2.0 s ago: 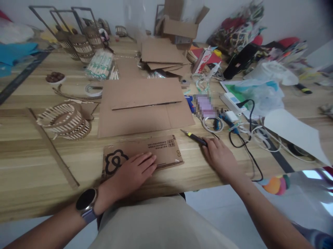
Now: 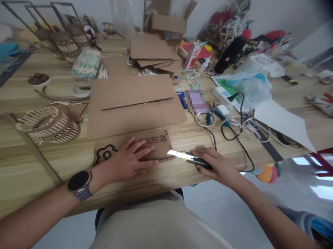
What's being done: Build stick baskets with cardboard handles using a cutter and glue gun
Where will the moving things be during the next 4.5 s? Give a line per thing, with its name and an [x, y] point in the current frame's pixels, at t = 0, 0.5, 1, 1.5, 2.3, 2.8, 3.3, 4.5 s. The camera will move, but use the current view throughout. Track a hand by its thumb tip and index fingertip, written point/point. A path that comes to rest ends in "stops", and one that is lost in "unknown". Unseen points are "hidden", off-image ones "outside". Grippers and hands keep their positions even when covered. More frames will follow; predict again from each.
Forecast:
yellow and black utility knife: [191, 158] [188, 150] [186, 153] [186, 151] [183, 144] [183, 147] [186, 145] [185, 148]
left hand: [143, 167]/[157, 163] [147, 161]/[158, 153] [148, 161]/[158, 153] [148, 160]/[159, 153] [148, 161]/[157, 151] [148, 159]/[157, 151] [155, 159]/[161, 148] [154, 160]/[160, 147]
right hand: [199, 164]/[190, 155] [195, 156]/[184, 145] [192, 159]/[185, 146] [192, 156]/[184, 143] [189, 147]/[180, 139] [191, 153]/[182, 143] [192, 149]/[184, 139] [191, 156]/[184, 143]

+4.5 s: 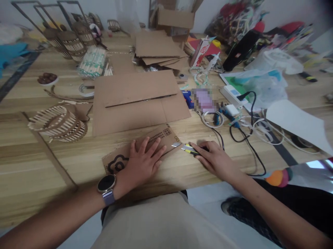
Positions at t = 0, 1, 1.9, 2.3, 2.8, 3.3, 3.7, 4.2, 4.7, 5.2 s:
yellow and black utility knife: [191, 149] [196, 150] [188, 136] [188, 142] [185, 146] [183, 146] [183, 148] [180, 156] [178, 156] [177, 158]
cardboard piece with printed flower logo: [142, 150] [146, 150] [148, 148] [145, 151] stops
left hand: [159, 160]/[165, 148] [159, 161]/[158, 139] [163, 152]/[170, 141] [162, 150]/[170, 142] [162, 151]/[169, 140] [162, 156]/[176, 137] unknown
right hand: [198, 157]/[190, 144] [200, 157]/[194, 141] [193, 142]/[188, 131] [191, 147]/[186, 136] [188, 151]/[184, 139] [185, 151]/[181, 139] [186, 156]/[181, 143] [183, 161]/[179, 148] [180, 164]/[177, 150] [180, 164]/[177, 150]

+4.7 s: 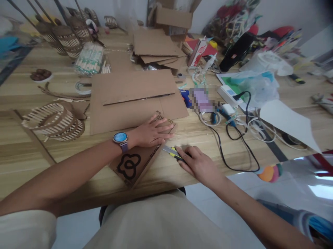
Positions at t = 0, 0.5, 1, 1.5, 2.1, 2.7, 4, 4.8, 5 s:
yellow and black utility knife: [176, 154] [176, 156] [175, 157] [173, 162] [169, 168] [164, 174] [152, 182] [149, 189] [148, 190]
right hand: [179, 161]/[175, 148] [179, 162]/[175, 148] [178, 163]/[175, 150] [176, 167]/[173, 153] [172, 174]/[168, 159] [168, 181]/[164, 166] [159, 187]/[154, 174] [153, 192]/[150, 178] [153, 194]/[149, 180]

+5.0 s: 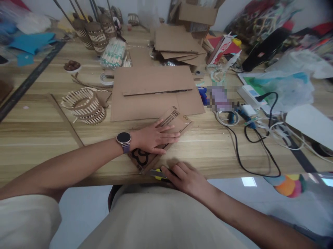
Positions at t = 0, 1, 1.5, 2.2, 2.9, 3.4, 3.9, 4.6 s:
yellow and black utility knife: [162, 176] [213, 141] stops
cardboard piece with printed flower logo: [157, 139] [157, 139] [157, 139] [157, 139] [155, 133] [155, 131] [156, 131] [157, 134]
narrow cardboard strip: hidden hidden hidden hidden hidden [169, 130] [169, 135] [167, 140]
left hand: [167, 154]/[179, 141] [165, 153]/[181, 137] [165, 154]/[181, 137] [167, 156]/[179, 138] [157, 149]/[159, 149] [151, 147]/[149, 154] [147, 151]/[146, 158] [143, 150]/[145, 149]
right hand: [165, 181]/[161, 169] [259, 117]/[252, 113] [239, 109]/[233, 105] [211, 97]/[207, 98] unknown

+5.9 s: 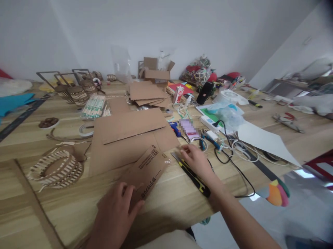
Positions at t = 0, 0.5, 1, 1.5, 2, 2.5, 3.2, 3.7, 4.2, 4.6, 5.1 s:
cardboard piece with printed flower logo: [139, 178] [149, 193] [146, 189] stops
large plain cardboard sheet: [132, 138] [132, 138] [132, 138] [132, 138] [132, 138] [132, 138] [135, 138] [137, 134] [139, 86] [141, 92] [138, 97]
long thin metal ruler: [135, 136] [135, 136] [130, 136] [179, 118] [115, 164] [91, 176] [54, 193] stops
narrow cardboard strip: hidden [80, 241] [82, 236] [83, 231] [84, 227] outside [64, 237] [68, 224] [45, 232] [63, 217] [63, 222]
left hand: [135, 198]/[132, 191] [134, 227]/[138, 187] [136, 228]/[138, 186] [135, 219]/[136, 187] [146, 224]/[147, 190] [136, 230]/[138, 213] [129, 243]/[141, 192] [135, 232]/[143, 186] [122, 206]/[131, 186] [127, 202]/[135, 179] [130, 202]/[130, 182]
right hand: [181, 151]/[180, 150] [174, 139]/[175, 142] [147, 136]/[146, 132] [189, 133]/[187, 131] [142, 162]/[131, 160] unknown

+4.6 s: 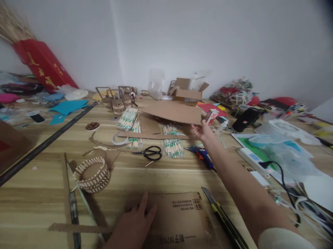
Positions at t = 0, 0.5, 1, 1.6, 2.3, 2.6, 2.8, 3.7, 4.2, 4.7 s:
narrow cardboard strip: [83, 229] [84, 239] outside outside outside outside outside outside outside hidden
black scissors: [148, 153] [146, 153] [193, 207] outside outside outside outside outside outside [195, 169]
left hand: [143, 237]/[153, 208] [148, 244]/[150, 213] [141, 214]/[145, 222] [153, 234]/[159, 230] [152, 238]/[158, 236] [144, 230]/[145, 223] [147, 232]/[148, 229] outside outside outside
right hand: [195, 118]/[190, 123] [153, 154]/[147, 153] [183, 210]/[179, 192] outside outside outside/[177, 234] outside/[182, 232] outside outside [198, 173]/[192, 165]

